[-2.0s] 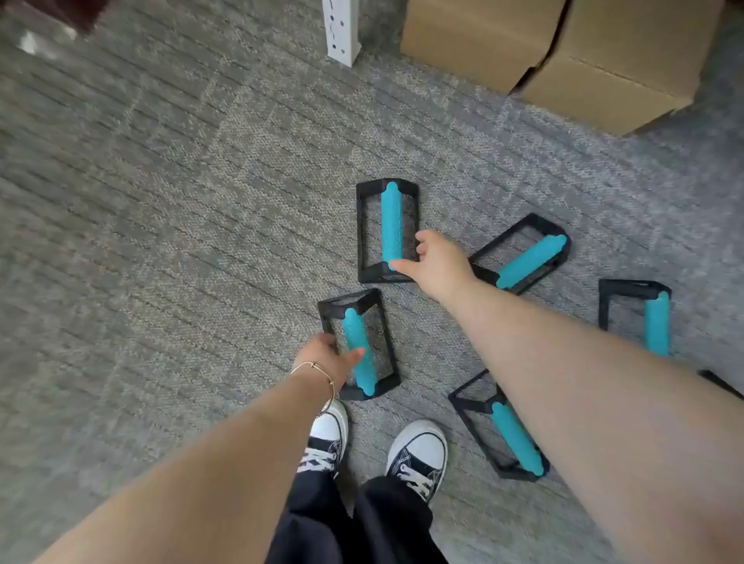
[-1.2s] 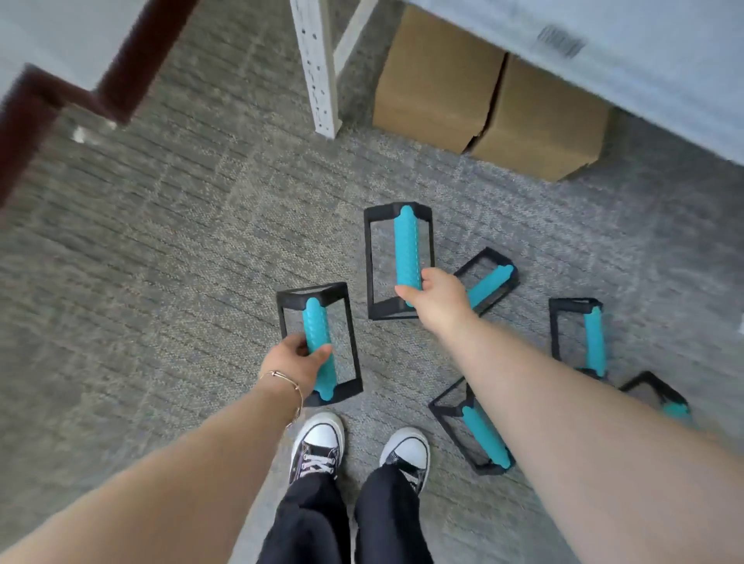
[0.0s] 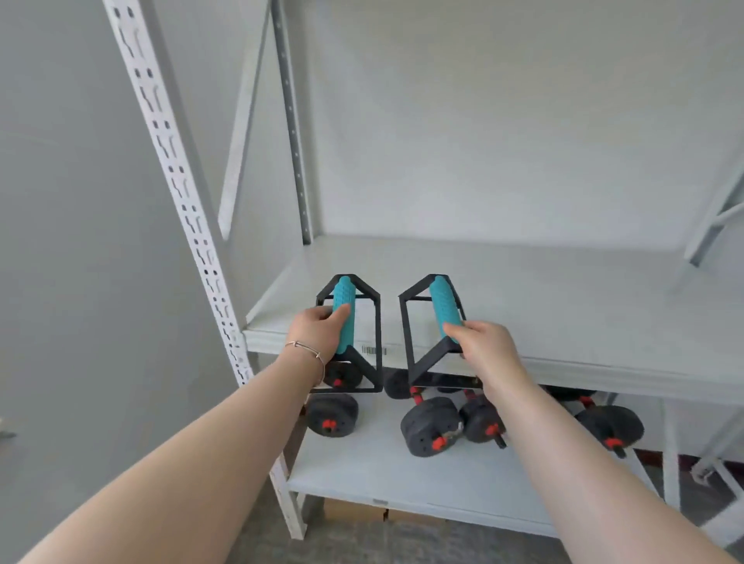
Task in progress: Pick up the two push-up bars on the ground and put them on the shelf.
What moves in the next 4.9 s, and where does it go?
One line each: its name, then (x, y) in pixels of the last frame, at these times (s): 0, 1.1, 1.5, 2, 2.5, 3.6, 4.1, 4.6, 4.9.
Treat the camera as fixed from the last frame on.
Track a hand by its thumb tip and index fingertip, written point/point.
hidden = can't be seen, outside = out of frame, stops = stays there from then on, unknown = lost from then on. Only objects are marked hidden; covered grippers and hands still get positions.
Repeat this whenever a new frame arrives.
black push-up bar with teal grip: (346, 329) (340, 267) stops
black push-up bar with teal grip: (438, 328) (389, 269) stops
black push-up bar with teal grip: outside outside outside outside outside outside outside (509, 461) (494, 361)
black push-up bar with teal grip: outside outside outside outside outside outside outside (637, 509) (622, 396)
left hand: (348, 303)/(349, 321) (338, 249)/(333, 257) (386, 293)/(376, 265) (450, 448)/(440, 407) outside/(430, 560) outside outside (523, 472)/(499, 457) (512, 365)/(492, 367)
right hand: (444, 325)/(446, 339) (390, 263)/(399, 266) (430, 308)/(450, 285) (520, 472)/(541, 443) outside outside outside (633, 479)/(643, 464) (620, 375)/(632, 362)

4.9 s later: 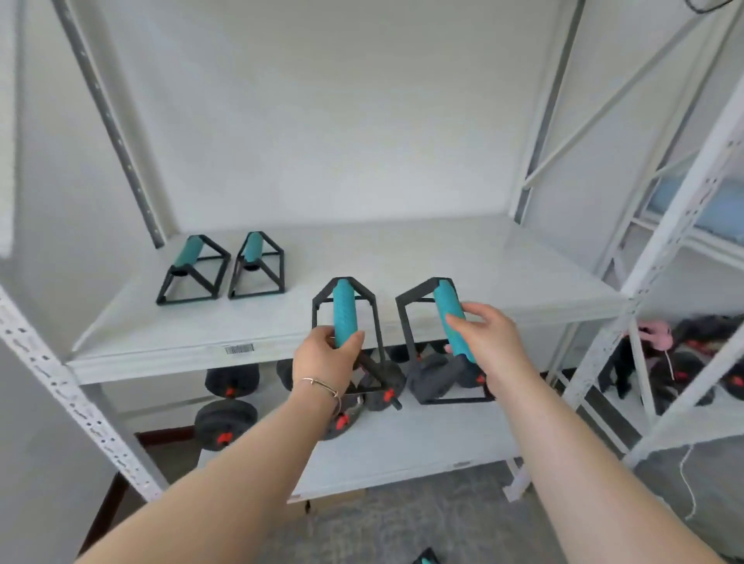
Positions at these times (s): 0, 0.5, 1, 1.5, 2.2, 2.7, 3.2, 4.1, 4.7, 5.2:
black push-up bar with teal grip: (345, 331) (326, 248) stops
black push-up bar with teal grip: (446, 337) (388, 247) (384, 257) stops
black push-up bar with teal grip: (427, 557) (427, 557) (427, 557) (427, 557) (427, 557) (427, 557) outside (532, 452) (507, 292) (451, 262)
black push-up bar with teal grip: outside outside outside outside outside outside outside (605, 503) (604, 308) (531, 259)
left hand: (361, 331)/(346, 338) (333, 242)/(327, 253) (333, 244)/(325, 251) (421, 268)/(419, 240) (505, 512)/(509, 483) outside/(458, 563) outside (550, 425)/(538, 432) (514, 255)/(511, 268) (457, 234)/(454, 243)
right hand: (446, 320)/(456, 307) (385, 233)/(388, 226) (379, 237)/(385, 234) (453, 275)/(471, 256) (558, 548)/(578, 547) outside outside (611, 482)/(610, 507) (611, 278)/(608, 300) (528, 237)/(531, 248)

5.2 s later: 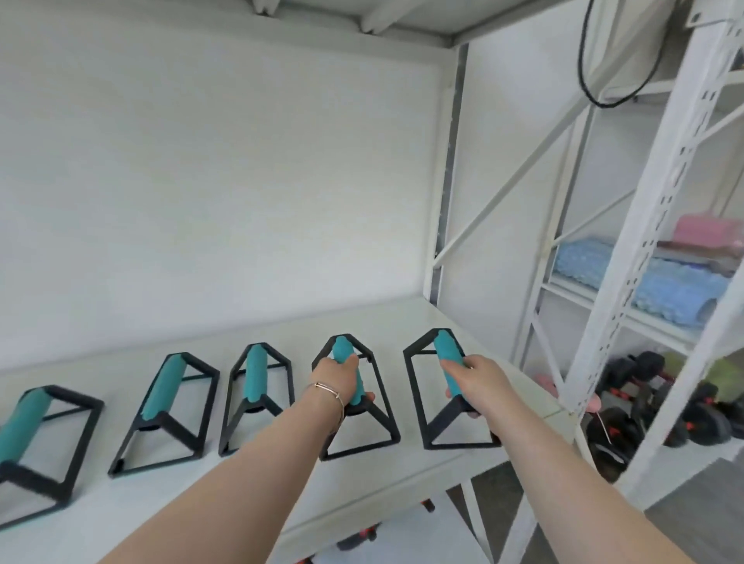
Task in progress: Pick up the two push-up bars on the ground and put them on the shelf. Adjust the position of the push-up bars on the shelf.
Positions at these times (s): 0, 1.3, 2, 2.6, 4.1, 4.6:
black push-up bar with teal grip: (33, 444) (33, 444) (33, 444) (28, 452) (123, 358) (117, 355)
black push-up bar with teal grip: (352, 392) (353, 372) stops
black push-up bar with teal grip: (451, 384) (419, 358) stops
left hand: (353, 357)/(352, 370) (266, 390)/(237, 377) outside outside (7, 360)/(17, 350) (11, 360)/(22, 350)
right hand: (443, 361)/(449, 373) (339, 366)/(345, 334) (64, 452)/(108, 397) outside/(44, 398) (88, 346)/(102, 341) (82, 343)/(98, 343)

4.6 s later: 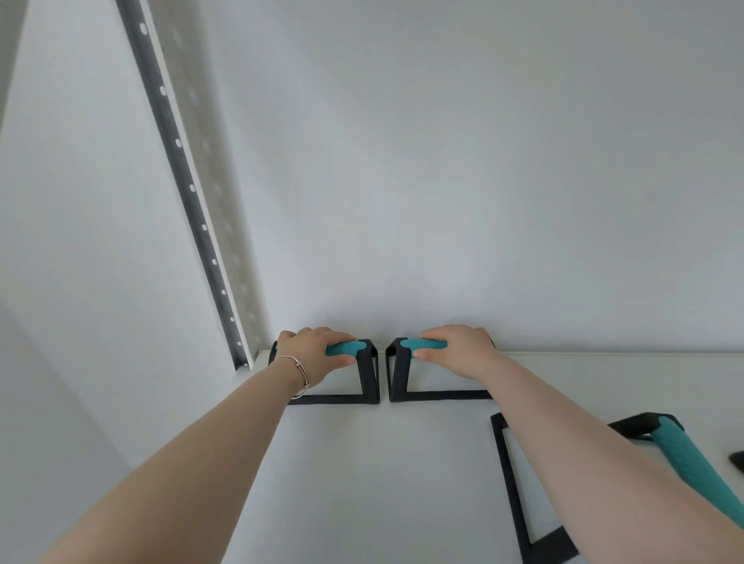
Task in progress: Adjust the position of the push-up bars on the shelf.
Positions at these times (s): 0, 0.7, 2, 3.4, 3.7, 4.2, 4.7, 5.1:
black push-up bar with teal grip: (546, 488) (546, 488) (546, 488) (327, 466) (317, 451) (320, 431) (330, 414) (334, 406)
black push-up bar with teal grip: (692, 463) (692, 463) (692, 463) (557, 502) (502, 482) (482, 472) (461, 455) (459, 454)
left hand: (353, 350)/(353, 338) (353, 350)/(353, 338) (521, 421)/(469, 374) (337, 499)/(360, 461) (326, 476)/(339, 440) (342, 452)/(332, 427) (345, 436)/(332, 413) (347, 431)/(335, 408)
right hand: (415, 347)/(418, 345) (413, 350)/(417, 345) (596, 400)/(635, 375) (537, 493)/(505, 449) (477, 467)/(458, 436) (432, 444)/(441, 424) (413, 428)/(424, 411) (413, 426)/(424, 414)

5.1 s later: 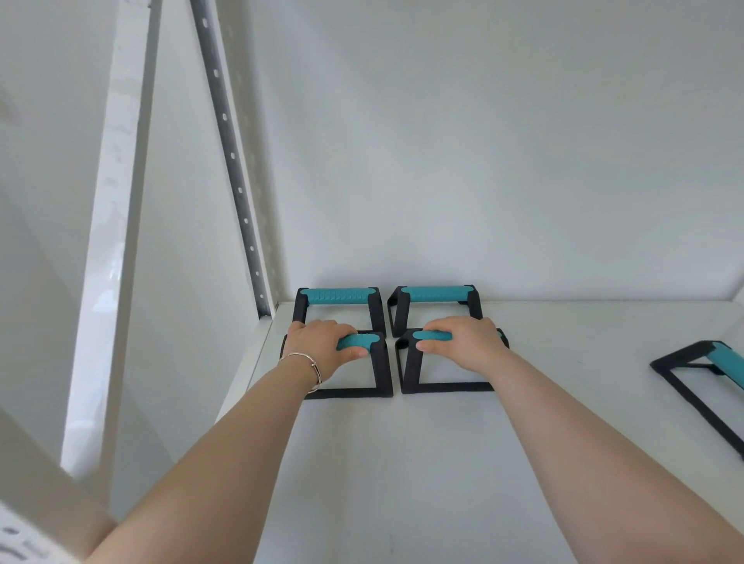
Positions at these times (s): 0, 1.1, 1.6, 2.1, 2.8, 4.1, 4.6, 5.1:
black push-up bar with teal grip: (709, 381) (709, 381) (709, 381) (709, 381) (728, 405) (493, 434) (345, 435) (339, 437)
black push-up bar with teal grip: outside outside outside outside outside outside (590, 494) (522, 499)
left hand: (366, 344)/(353, 334) (365, 341)/(353, 333) (367, 341)/(352, 332) (442, 326)/(413, 297) outside/(718, 352) (559, 425)/(546, 391) (382, 428)/(395, 398) (376, 427)/(377, 398)
right hand: (417, 338)/(424, 334) (416, 339)/(423, 336) (417, 339)/(426, 335) (507, 329)/(530, 305) outside (645, 409)/(633, 397) (487, 422)/(471, 390) (450, 425)/(442, 396)

